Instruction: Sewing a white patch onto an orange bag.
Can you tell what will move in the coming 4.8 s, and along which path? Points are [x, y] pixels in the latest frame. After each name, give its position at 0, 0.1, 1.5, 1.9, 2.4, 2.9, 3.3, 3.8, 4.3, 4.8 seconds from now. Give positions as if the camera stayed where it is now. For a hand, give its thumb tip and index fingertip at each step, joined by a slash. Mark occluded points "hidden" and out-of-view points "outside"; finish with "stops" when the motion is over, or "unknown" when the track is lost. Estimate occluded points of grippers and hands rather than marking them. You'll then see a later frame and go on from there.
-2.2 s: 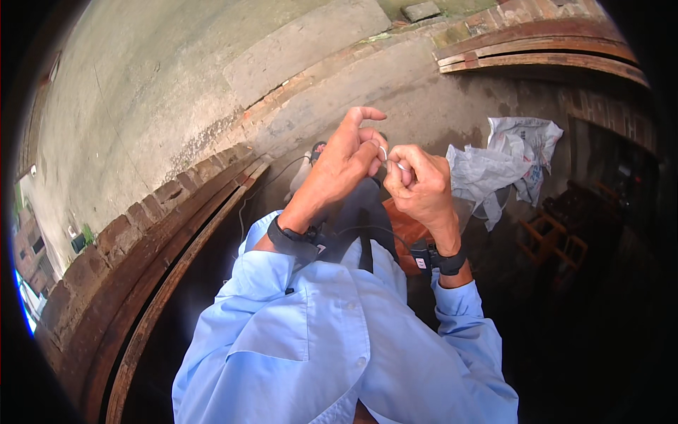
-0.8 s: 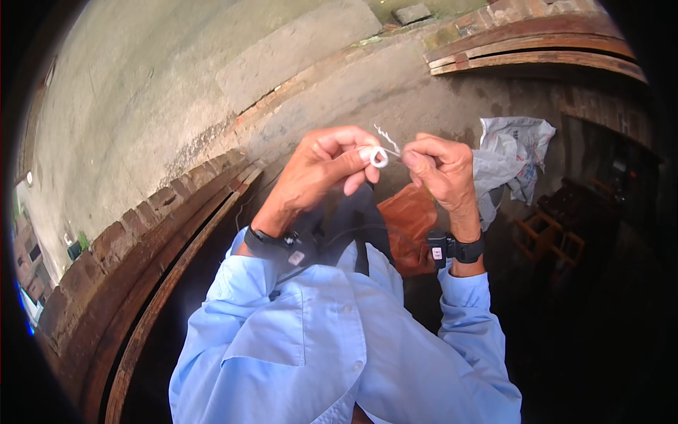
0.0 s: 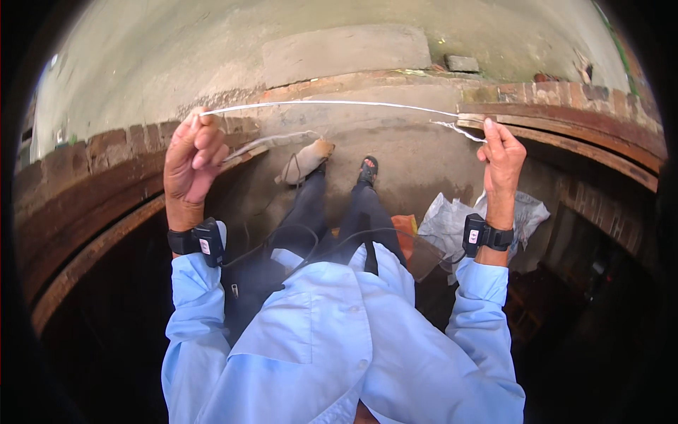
white string bundle: [334, 102] [339, 107] [314, 176] [279, 186] [277, 195] [298, 196] [306, 200] [257, 253] [225, 316] [228, 338]
long white string strand: hidden hidden hidden hidden hidden hidden hidden [325, 189] [340, 217] [453, 97]
left hand: [198, 123]/[208, 117] [183, 146]/[193, 137] [291, 166]/[312, 158] [252, 173]/[262, 164] [223, 199]/[230, 184] [256, 201]/[266, 183] [258, 214]/[266, 198] [231, 273]/[231, 269] [220, 325]/[219, 322] [232, 340]/[232, 335]
right hand: [489, 123]/[482, 124] [493, 117]/[485, 116] [354, 161]/[345, 161] [321, 180]/[310, 167] [290, 191]/[289, 193] [344, 178]/[334, 190] [380, 180]/[368, 187] [438, 93]/[432, 94] [555, 51]/[550, 46] [517, 53]/[514, 52]

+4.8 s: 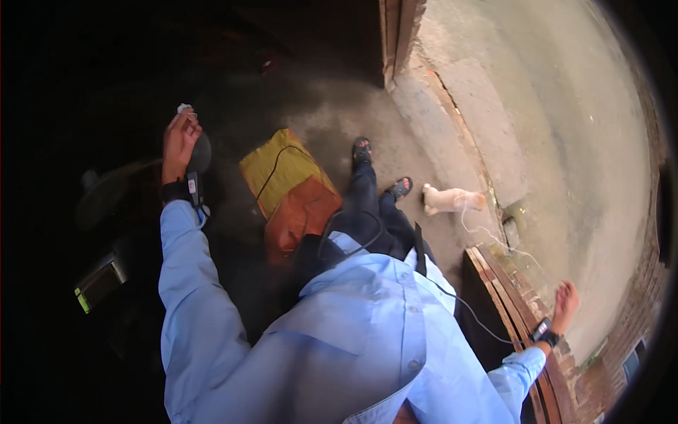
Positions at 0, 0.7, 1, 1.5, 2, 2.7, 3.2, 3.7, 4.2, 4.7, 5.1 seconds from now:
white string bundle: [185, 109] [233, 140] [245, 135] [181, 131] [144, 95] [117, 65] [107, 60] [104, 50] [110, 41] [101, 50] [96, 49]
long white string strand: [503, 244] hidden hidden hidden [177, 47] [160, 16] [114, 37] hidden hidden hidden hidden
left hand: [185, 115]/[190, 112] [233, 147]/[241, 149] [236, 167]/[240, 168] [179, 132]/[184, 133] [141, 110]/[145, 105] [116, 66]/[119, 63] [106, 57]/[109, 58] [97, 61]/[98, 61] [101, 48]/[103, 46] [95, 69]/[93, 70] [86, 73]/[86, 72]
right hand: [565, 284]/[563, 281] [440, 176]/[435, 172] [337, 121]/[338, 121] [266, 64]/[262, 63] [188, 22]/[190, 23] outside [126, 26]/[127, 26] [108, 44]/[111, 44] [120, 29]/[121, 31] [115, 19]/[116, 19] [115, 11]/[116, 11]

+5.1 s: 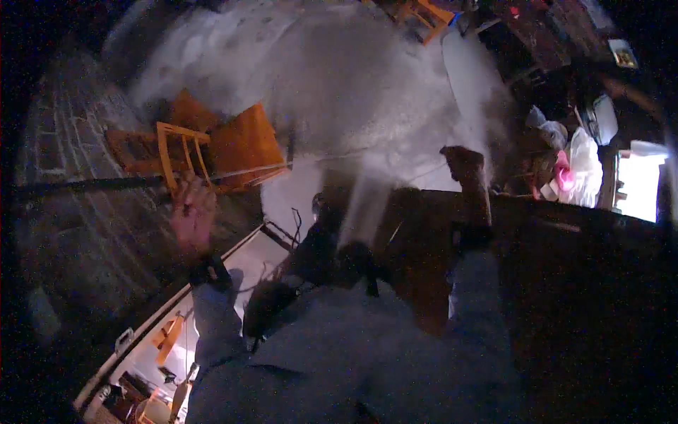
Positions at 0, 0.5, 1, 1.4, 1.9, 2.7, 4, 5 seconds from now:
white string bundle: [278, 167] [252, 86] [238, 33] [178, 10] [102, 52] hidden hidden [39, 143]
left hand: [177, 190]/[180, 182] [283, 91]/[284, 87] [241, 32]/[240, 33] [162, 40]/[161, 42] [69, 76]/[68, 79] unknown
right hand: [442, 149]/[438, 149] [357, 78]/[349, 73] [252, 24]/[252, 28] [182, 6]/[184, 11] unknown

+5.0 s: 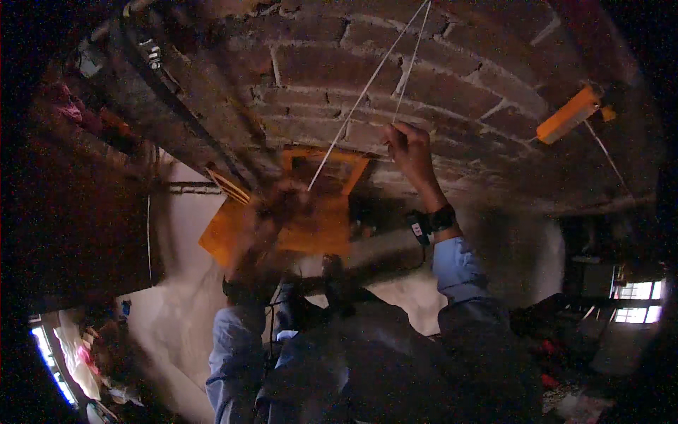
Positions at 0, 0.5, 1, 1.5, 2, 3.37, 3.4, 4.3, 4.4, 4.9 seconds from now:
white string bundle: [366, 90] [356, 78] [384, 112] [389, 121] [383, 99] hidden hidden hidden hidden hidden
left hand: [298, 201]/[307, 192] [304, 177]/[308, 171] [358, 177]/[363, 157] [370, 166]/[377, 157] [349, 183]/[356, 172] [214, 308]/[220, 309] [209, 309]/[216, 309] [154, 196]/[161, 201] [151, 184]/[157, 189] [154, 88]/[158, 90]
right hand: [387, 123]/[388, 132] [364, 166]/[363, 169] [343, 216]/[341, 221] [401, 288]/[398, 291] [377, 291]/[379, 283] [306, 230]/[308, 230] [303, 232]/[305, 232] [235, 125]/[236, 129] [245, 116]/[245, 119] [244, 69]/[249, 71]

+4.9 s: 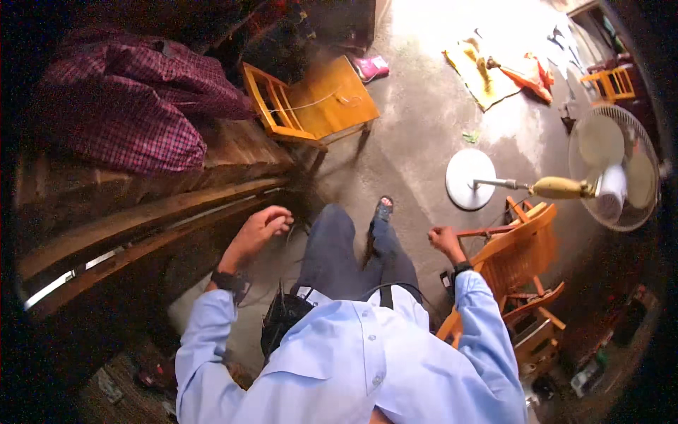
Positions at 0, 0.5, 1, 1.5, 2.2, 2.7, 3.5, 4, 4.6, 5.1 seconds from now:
long white string strand: [305, 105] [305, 105] [305, 105] [305, 105] [328, 115] [361, 148] [414, 73] hidden hidden [557, 38]
needle with short twine: [350, 101] [350, 101] [351, 104] [351, 104] [350, 104] hidden hidden hidden hidden [606, 73]
left hand: [283, 219]/[290, 215] [349, 138]/[350, 138] [312, 118]/[303, 123] [303, 101]/[297, 101] [320, 103]/[323, 104] [361, 133]/[362, 134] [421, 60]/[420, 64] [480, 14]/[480, 15] [541, 2]/[540, 4] [578, 22]/[576, 24]
right hand: [428, 232]/[430, 237] [385, 135]/[384, 135] [361, 107]/[363, 105] [360, 111]/[361, 109] [360, 113]/[361, 109] [370, 134]/[373, 135] [436, 61]/[437, 56] [491, 19]/[491, 15] [549, 7]/[546, 5] [602, 75]/[600, 76]

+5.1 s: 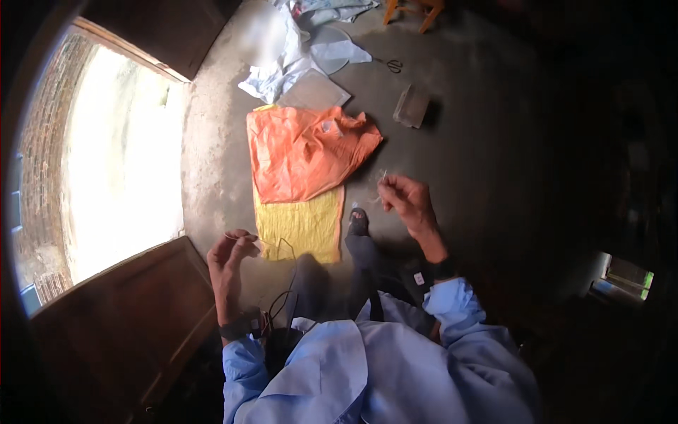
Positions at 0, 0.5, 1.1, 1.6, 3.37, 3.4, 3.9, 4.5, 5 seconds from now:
long white string strand: [278, 246] [287, 130] hidden hidden [298, 96] stops
needle with short twine: [379, 189] [394, 66] [348, 20] [360, 4] [344, 51] [344, 53] [350, 61] [368, 53] [368, 53]
left hand: [244, 238]/[249, 236] [274, 94]/[282, 94] outside [265, 55]/[270, 58] [327, 59]/[326, 61] [327, 63]/[325, 64] [327, 65]/[325, 66] [371, 67]/[371, 62] [376, 70]/[367, 64]
right hand: [380, 187]/[378, 188] [416, 53]/[413, 56] [351, 8]/[350, 11] [354, 0]/[354, 4] [352, 47]/[350, 46] [352, 49]/[350, 48] [349, 52]/[347, 51] [361, 41]/[356, 44] [362, 40]/[357, 41]

